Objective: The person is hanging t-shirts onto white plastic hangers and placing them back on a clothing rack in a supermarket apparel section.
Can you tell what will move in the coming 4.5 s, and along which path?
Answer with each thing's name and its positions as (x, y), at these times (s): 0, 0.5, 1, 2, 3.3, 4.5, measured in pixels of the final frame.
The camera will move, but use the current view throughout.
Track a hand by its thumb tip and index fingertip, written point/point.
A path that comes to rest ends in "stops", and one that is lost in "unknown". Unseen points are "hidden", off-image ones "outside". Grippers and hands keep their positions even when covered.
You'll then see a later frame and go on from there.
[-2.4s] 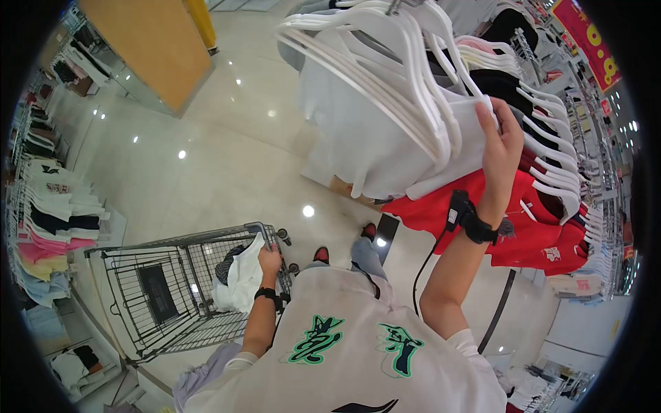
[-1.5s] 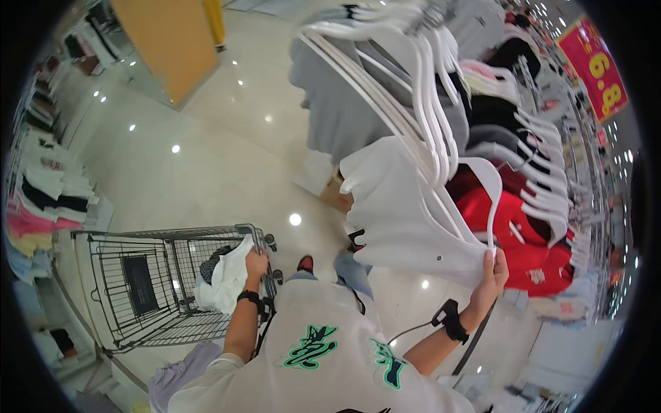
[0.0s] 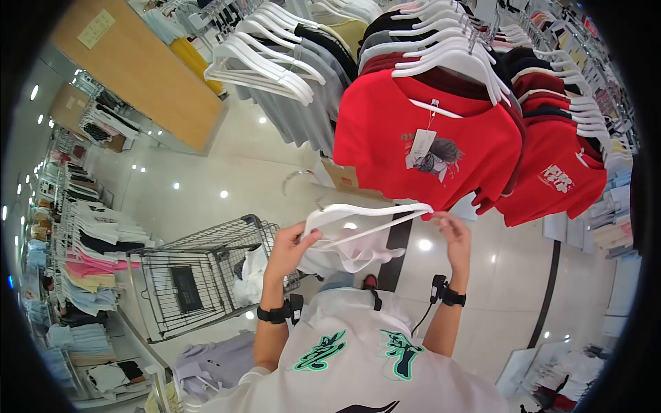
white t-shirt: (351, 248) (334, 262) (294, 237) (204, 290) (225, 273) (225, 273)
white plastic hanger: (356, 217) (352, 233) (367, 207) (208, 63) (222, 54) (222, 54)
plain gray t-shirt: (294, 116) (294, 116) (294, 116) (294, 116) (294, 116) (323, 118)
white plastic hanger: hidden hidden hidden hidden (272, 41) (309, 34)
left hand: (320, 232)/(320, 225) (318, 245)/(320, 231) (247, 241)/(245, 230) (166, 296)/(169, 297) (255, 236)/(260, 239) (257, 230)/(264, 231)
right hand: (437, 218)/(433, 215) (368, 233)/(376, 231) (395, 207)/(400, 205) (219, 59)/(235, 65) (298, 50)/(302, 47) (333, 78)/(338, 85)

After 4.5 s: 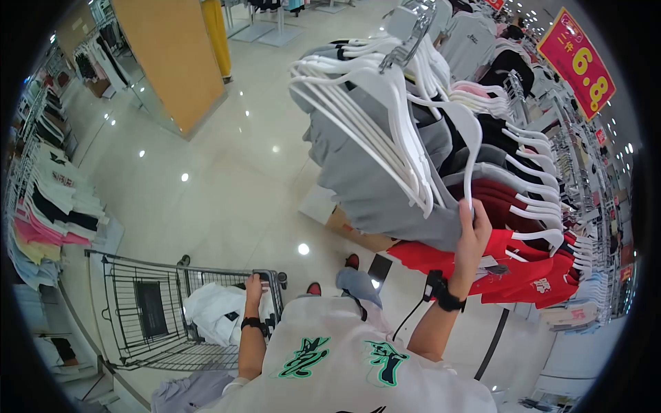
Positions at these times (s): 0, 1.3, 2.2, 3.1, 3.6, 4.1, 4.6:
plain gray t-shirt: (377, 186) (355, 282) (323, 317) (328, 313) (297, 312) (162, 339) (208, 319)
white plastic hanger: (454, 129) (397, 278) (383, 326) (398, 331) (382, 326) (408, 309) (380, 291)
left hand: (256, 274)/(262, 275) (342, 261)/(339, 252) (375, 325)/(364, 323) (350, 337)/(352, 326) (305, 334)/(305, 325) unknown
right hand: (463, 195)/(458, 198) (426, 309)/(424, 308) (421, 330)/(417, 325) (421, 335)/(420, 331) (423, 328)/(421, 329) (435, 319)/(431, 324) (406, 297)/(405, 296)

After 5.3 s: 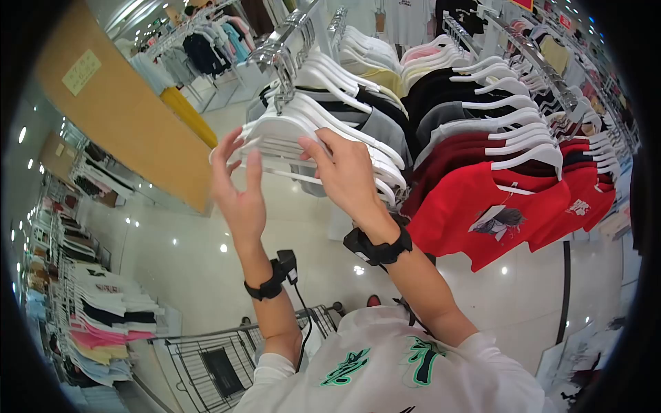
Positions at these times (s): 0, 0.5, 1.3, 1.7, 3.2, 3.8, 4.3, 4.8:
gray t-shirt with black trim: (377, 129) (377, 129) (345, 127) (418, 174) (435, 298) (409, 320) (397, 309) (399, 312)
white plastic hanger: (330, 88) (330, 88) (328, 101) (382, 68) (442, 289) (428, 305) (417, 302) (420, 305)
bunch of empty white hangers: (325, 134) (327, 121) (316, 159) (312, 159) (368, 165) stops
left hand: (257, 148)/(236, 129) (292, 105)/(268, 97) (298, 115)/(270, 108) (300, 114)/(275, 103) (419, 298)/(412, 294) (408, 315)/(398, 314) (402, 318)/(395, 316) (407, 322)/(402, 317)
right hand: (307, 138)/(313, 150) (327, 148)/(340, 148) (358, 129)/(360, 120) (428, 131)/(429, 124) (486, 293)/(485, 286) (473, 286)/(470, 271) (453, 273)/(449, 272) (446, 290)/(443, 285)

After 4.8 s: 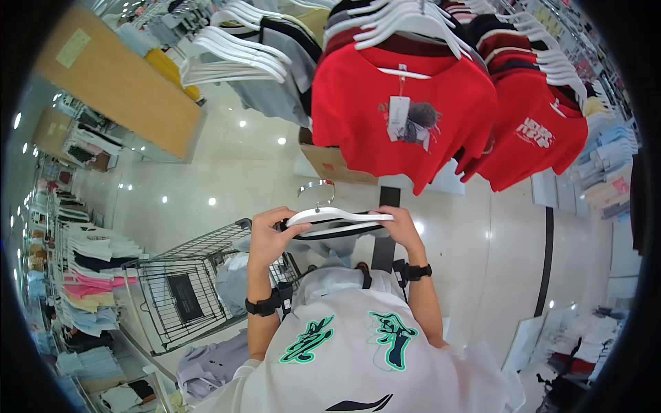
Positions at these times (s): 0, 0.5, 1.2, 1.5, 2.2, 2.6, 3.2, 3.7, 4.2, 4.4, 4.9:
gray t-shirt with black trim: (330, 237) (339, 245) (331, 248) (337, 250) (289, 251) (195, 272) (236, 276) stops
white plastic hanger: (333, 218) (339, 221) (378, 208) (402, 204) (432, 187) (417, 177) (330, 171) (270, 123) (213, 56) (213, 68) (226, 58)
bunch of empty white hangers: (236, 58) (236, 58) (236, 58) (236, 58) (236, 58) (236, 58) (236, 58) (236, 58) (236, 58) (236, 58) (231, 32)
left hand: (307, 224)/(302, 218) (306, 239)/(304, 228) (315, 244)/(303, 239) (318, 250)/(311, 243) (255, 236)/(248, 240) (120, 307)/(121, 299) (163, 314)/(171, 314) (192, 187)/(195, 186) (209, 46)/(189, 38) (207, 56)/(192, 51) (224, 29)/(207, 27)
right hand: (376, 218)/(375, 212) (377, 229)/(387, 224) (421, 220)/(429, 224) (440, 218)/(445, 223) (474, 222)/(471, 232) (457, 216)/(450, 227) (384, 195)/(387, 207) (322, 155)/(330, 164) (247, 86)/(257, 93) (245, 96)/(257, 103) (250, 72)/(267, 78)

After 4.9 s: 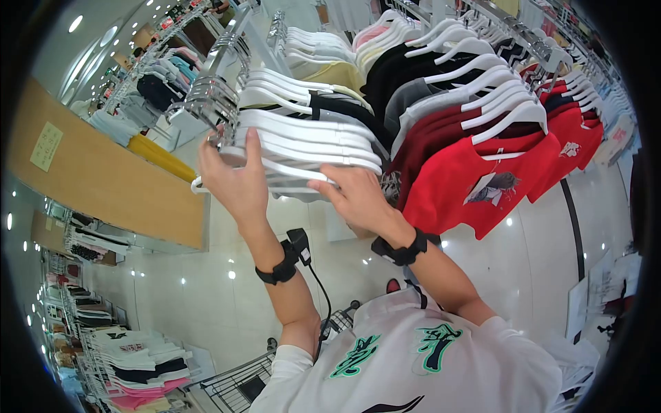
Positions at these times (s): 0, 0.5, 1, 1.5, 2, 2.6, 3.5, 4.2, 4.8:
white plastic hanger: (274, 170) (277, 163) (288, 165) hidden hidden hidden hidden hidden hidden
gray t-shirt with black trim: (330, 112) (330, 112) (330, 112) (330, 112) (338, 114) (369, 147) (460, 274) (444, 314) (418, 322)
white plastic hanger: (277, 101) (277, 101) (277, 101) (277, 101) (287, 114) (307, 71) (509, 266) (464, 308) (462, 297)
bunch of empty white hangers: (294, 142) (301, 137) (289, 160) (280, 181) (278, 186) (286, 185) (383, 230) stops
left hand: (255, 127)/(223, 126) (261, 121)/(230, 121) (263, 137)/(231, 136) (269, 140)/(232, 138) (275, 130)/(234, 126) (268, 131)/(229, 131) (286, 158)/(227, 153) (426, 318)/(414, 320) (385, 345)/(379, 352)
right hand: (315, 182)/(333, 182) (318, 178)/(335, 182) (355, 184)/(372, 189) (343, 129)/(346, 120) (328, 135)/(331, 121) (397, 109)/(396, 107) (547, 279)/(541, 277) (485, 296)/(483, 290) (474, 270)/(472, 284)

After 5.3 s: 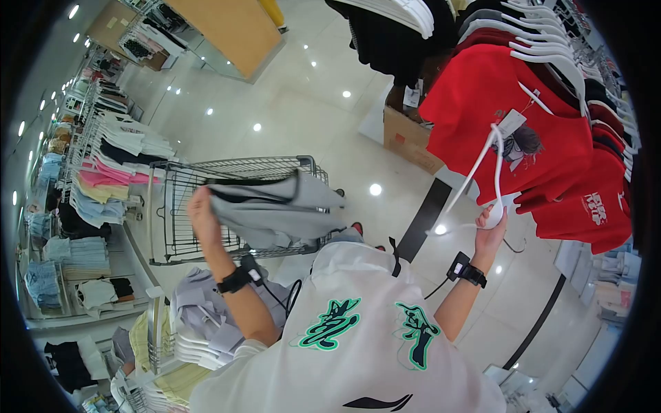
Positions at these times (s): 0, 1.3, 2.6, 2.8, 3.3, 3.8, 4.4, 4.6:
gray t-shirt with black trim: (271, 212) (267, 216) (252, 178) (253, 126) (276, 108) (298, 84) (312, 92) (312, 92)
white plastic hanger: (483, 186) (432, 209) (327, 113) (326, 90) outside outside outside outside
left hand: (221, 187)/(227, 187) (268, 217)/(261, 222) (254, 156)/(253, 154) (247, 116)/(247, 113) (279, 98)/(282, 87) (293, 75)/(299, 64) (305, 75)/(318, 68) (310, 79)/(323, 74)
right hand: (505, 205)/(492, 204) (455, 202)/(446, 210) (370, 127)/(369, 144) (395, 104)/(382, 114) (453, 58)/(418, 55) (508, 34)/(465, 14) (499, 40)/(465, 30) (495, 45)/(451, 34)

